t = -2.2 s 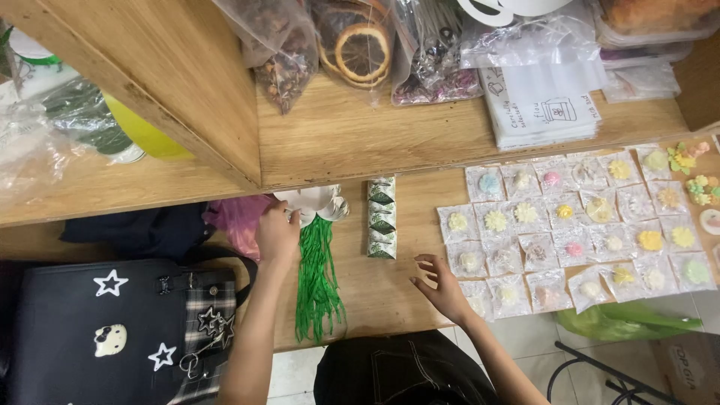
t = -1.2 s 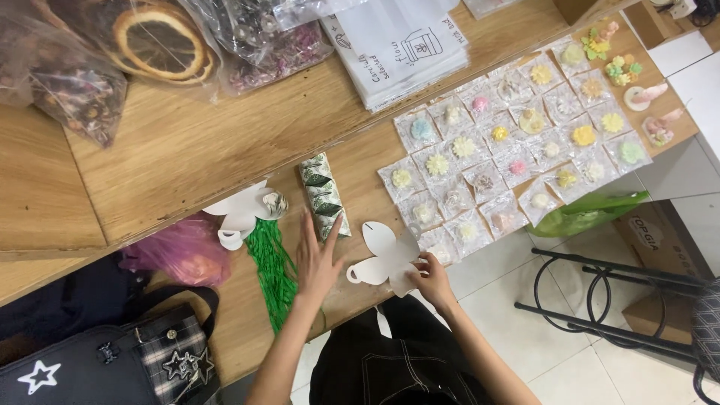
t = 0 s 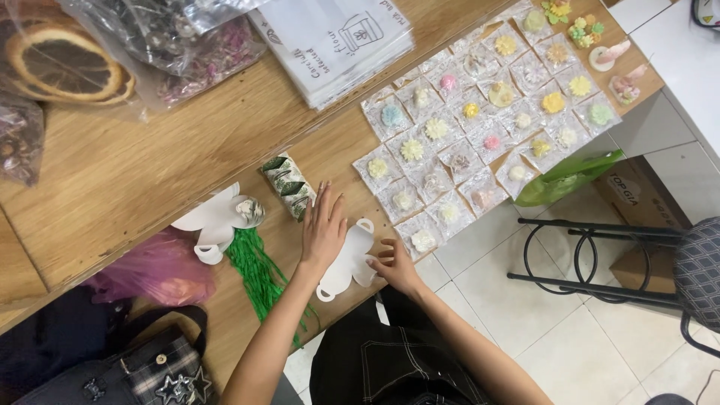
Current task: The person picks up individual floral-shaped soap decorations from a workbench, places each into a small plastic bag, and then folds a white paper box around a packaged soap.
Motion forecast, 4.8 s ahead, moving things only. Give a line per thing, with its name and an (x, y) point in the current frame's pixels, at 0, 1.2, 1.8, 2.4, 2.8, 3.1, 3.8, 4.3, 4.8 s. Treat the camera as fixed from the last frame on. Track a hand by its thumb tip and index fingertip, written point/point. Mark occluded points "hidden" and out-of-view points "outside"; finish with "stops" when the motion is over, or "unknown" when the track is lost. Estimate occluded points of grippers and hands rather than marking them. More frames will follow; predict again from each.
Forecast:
white and green petal-fold paper box: (349, 259) (342, 269) (342, 269) (342, 269) (342, 269) (342, 269) (337, 260) (339, 270) (342, 270)
bagged pale yellow flower soap: (412, 150) (412, 150) (397, 144) (343, 249) (343, 273) (338, 269) (333, 263) (337, 273) (337, 273)
left hand: (346, 222)/(341, 195) (391, 152)/(363, 140) (388, 152)/(378, 154) (333, 257)/(322, 236) (335, 274)/(323, 264) (334, 269)/(317, 254) (322, 295)/(314, 296) (308, 287)/(292, 291) (323, 284)/(310, 283)
right hand: (370, 261)/(382, 240) (407, 269)/(418, 255) (406, 270)/(413, 256) (399, 266)/(397, 248) (364, 283)/(361, 265) (360, 301)/(339, 281) (346, 303)/(344, 297) (369, 272)/(371, 255) (357, 261)/(368, 246)

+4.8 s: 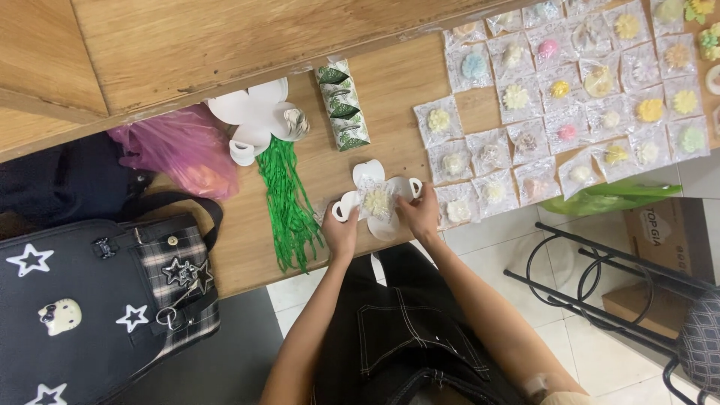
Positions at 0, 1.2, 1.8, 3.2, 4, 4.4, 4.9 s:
white and green petal-fold paper box: (377, 202) (375, 192) (381, 197) (388, 195) stops
left hand: (357, 207)/(344, 202) (385, 213)/(379, 186) (379, 206)/(380, 203) (372, 219)/(371, 185) (380, 204)/(377, 192) (380, 202)/(381, 192) (366, 207)/(388, 190)
right hand: (398, 197)/(413, 187) (386, 205)/(386, 197) (398, 209)/(407, 186) (394, 206)/(386, 192) (397, 202)/(398, 191) stops

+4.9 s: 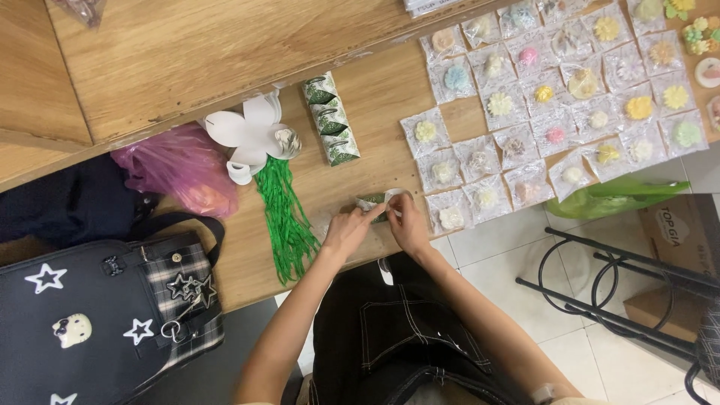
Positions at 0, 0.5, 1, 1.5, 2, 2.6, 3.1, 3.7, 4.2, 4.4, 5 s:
white and green petal-fold paper box: (377, 206) (366, 214) (356, 217) (354, 227) (363, 217) (374, 208) (376, 207) (376, 207) (377, 205) (379, 147) hidden
left hand: (359, 221)/(380, 203) (220, 237)/(216, 224) (337, 270)/(327, 252) (351, 265)/(339, 252) (354, 233)/(345, 214) (370, 226)/(360, 199) (373, 223)/(369, 203) (374, 215)/(378, 208) (366, 204)/(377, 196) (379, 143)/(378, 142) (356, 65)/(358, 46)
right hand: (388, 209)/(392, 203) (383, 176)/(381, 164) (370, 229)/(362, 207) (359, 224)/(350, 210) (384, 203)/(381, 193) (387, 209)/(390, 200) (385, 208)/(390, 204) (387, 205)/(388, 201) (394, 209)/(398, 203) (403, 200)/(405, 198) (431, 196)/(431, 195)

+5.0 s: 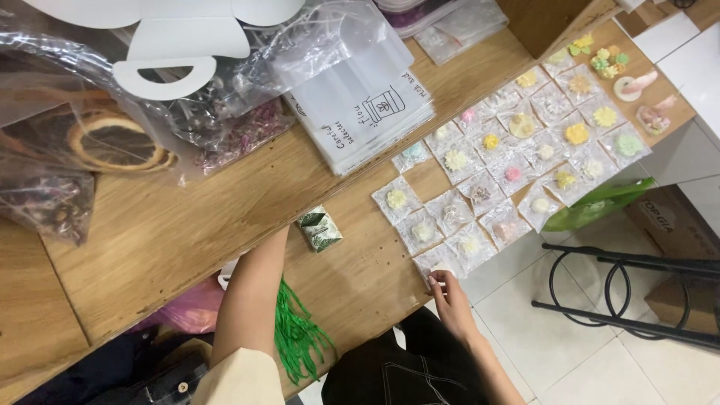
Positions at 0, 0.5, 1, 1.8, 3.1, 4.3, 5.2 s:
white and green petal-fold paper box: hidden hidden hidden (231, 271) (358, 284) (325, 273) (325, 273)
bagged cream flower soap: (456, 160) (456, 160) (456, 160) (456, 160) (456, 160) (456, 160) (434, 168)
left hand: (329, 167)/(326, 151) (282, 200)/(277, 181) (241, 287)/(217, 287) (221, 298)/(195, 295) (356, 338)/(325, 303) (419, 164)/(408, 172) (411, 170)/(409, 173)
right hand: (431, 280)/(430, 278) (430, 282)/(429, 275) (398, 292)/(396, 285) (381, 315)/(378, 304) (399, 323)/(399, 299) (448, 315)/(451, 302) (452, 302)/(453, 291)

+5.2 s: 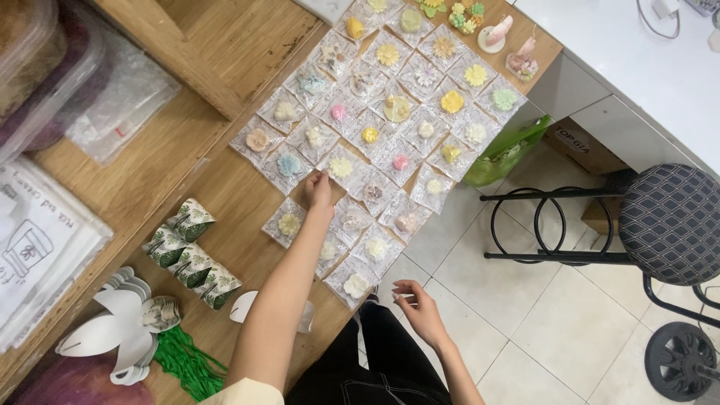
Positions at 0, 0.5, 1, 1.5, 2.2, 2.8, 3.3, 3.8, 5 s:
white and green petal-fold paper box: (257, 307) (257, 307) (257, 307) (288, 342) (285, 332) (284, 337) (285, 344) (285, 345) (297, 353)
bagged cream flower soap: (341, 168) (324, 240) (290, 373) (293, 346) (283, 343) (276, 360) (276, 360) hidden hidden
left hand: (326, 173)/(325, 177) (301, 239)/(302, 236) (278, 359)/(278, 350) (296, 380)/(289, 383) (279, 371)/(274, 371) (279, 367)/(272, 360) (280, 362)/(259, 358) (300, 362)/(280, 340) (301, 362)/(297, 358)
right hand: (394, 299)/(394, 286) (396, 252)/(390, 242) (305, 361)/(296, 332) (306, 336)/(311, 306) (302, 368)/(287, 346) (306, 323)/(309, 295) (308, 338)/(312, 325) (313, 350)/(298, 340) (313, 349)/(310, 344)

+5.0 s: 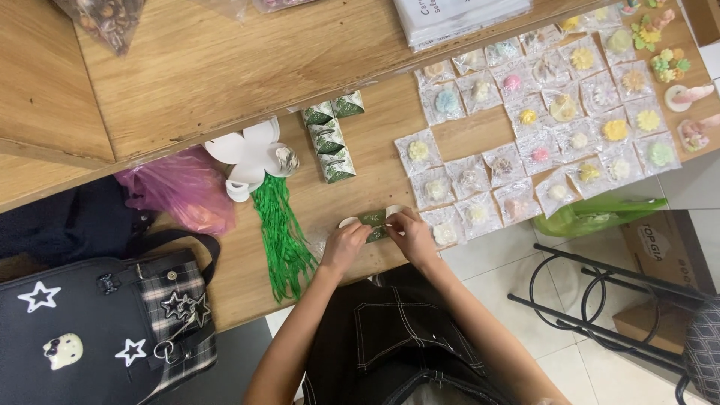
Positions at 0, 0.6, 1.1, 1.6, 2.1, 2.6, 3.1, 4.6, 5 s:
white and green petal-fold paper box: (372, 224) (376, 223) (376, 224) (380, 224) (385, 222) (386, 220) (382, 222) (386, 220) (390, 219)
left hand: (369, 233)/(368, 229) (371, 233)/(368, 229) (361, 251)/(343, 222) (374, 241)/(369, 211) (380, 237)/(380, 203) (382, 230)/(376, 220) (367, 232)/(377, 216) (375, 222)/(373, 207) (382, 229)/(378, 209)
right hand: (388, 229)/(388, 224) (392, 228)/(389, 221) (394, 229)/(391, 223) (391, 231)/(389, 223) (391, 230)/(391, 223) (391, 224)/(394, 221) (390, 224)/(395, 219) (398, 228)/(393, 219) (399, 219)/(405, 215)

